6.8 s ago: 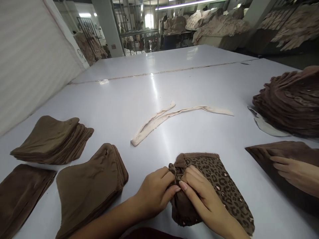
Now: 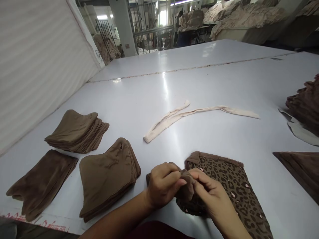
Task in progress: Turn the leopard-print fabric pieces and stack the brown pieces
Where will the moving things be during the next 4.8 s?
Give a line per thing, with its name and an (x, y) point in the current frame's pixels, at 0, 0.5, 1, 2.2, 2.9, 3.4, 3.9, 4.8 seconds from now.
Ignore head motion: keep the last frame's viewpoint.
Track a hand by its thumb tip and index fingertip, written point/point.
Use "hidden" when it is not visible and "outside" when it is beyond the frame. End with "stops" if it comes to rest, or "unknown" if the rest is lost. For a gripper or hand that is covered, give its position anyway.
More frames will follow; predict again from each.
leopard-print fabric piece with brown reverse side: (183, 186) (180, 186) (177, 184) (178, 160) (216, 153) (192, 147) (179, 167) (177, 172)
left hand: (183, 181)/(184, 181) (175, 164)/(176, 174) (168, 163)/(165, 176) (170, 149)/(179, 148) (175, 146)/(180, 138) (181, 148)/(181, 151) (180, 139)/(176, 148) unknown
right hand: (189, 178)/(189, 189) (186, 182)/(180, 176) (189, 176)/(186, 172) (210, 157)/(204, 141) (235, 128)/(230, 120) (213, 134)/(216, 134) (191, 155)/(186, 152) (196, 188)/(193, 169)

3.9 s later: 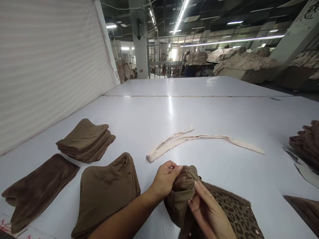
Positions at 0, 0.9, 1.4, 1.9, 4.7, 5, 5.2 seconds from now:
leopard-print fabric piece with brown reverse side: (182, 193) (181, 198) (181, 178) (181, 215) (205, 185) (202, 191) (204, 191)
right hand: (195, 182)/(190, 178) (200, 219)/(197, 197) (216, 195)/(207, 194) (205, 190)/(202, 194) unknown

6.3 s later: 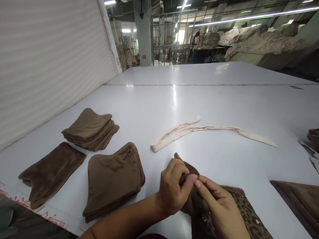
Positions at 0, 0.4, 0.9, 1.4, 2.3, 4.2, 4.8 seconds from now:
leopard-print fabric piece with brown reverse side: (190, 189) (183, 200) (190, 183) (189, 196) (188, 197) (190, 164) (184, 171)
left hand: (191, 175)/(189, 183) (187, 167)/(184, 179) (189, 182)/(195, 178) (193, 183)/(195, 186) (190, 177)/(189, 175) (164, 140)/(166, 142) (165, 165)/(163, 169)
right hand: (193, 185)/(190, 181) (195, 182)/(193, 174) (197, 180)/(194, 178) (199, 185)/(198, 185) (193, 183)/(191, 181) unknown

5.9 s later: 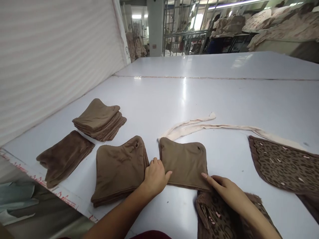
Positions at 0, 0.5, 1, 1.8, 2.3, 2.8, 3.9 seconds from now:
leopard-print fabric piece with brown reverse side: (183, 164) (212, 176) (134, 138) (117, 167) (120, 160) (121, 157) (121, 157)
leopard-print fabric piece: (227, 216) (227, 216) (227, 216) (227, 216) (227, 216) (227, 216) outside
left hand: (170, 171)/(166, 167) (192, 160)/(186, 159) (112, 129)/(113, 125) (111, 148)/(107, 146) unknown
right hand: (201, 174)/(207, 185) (243, 181)/(240, 181) unknown

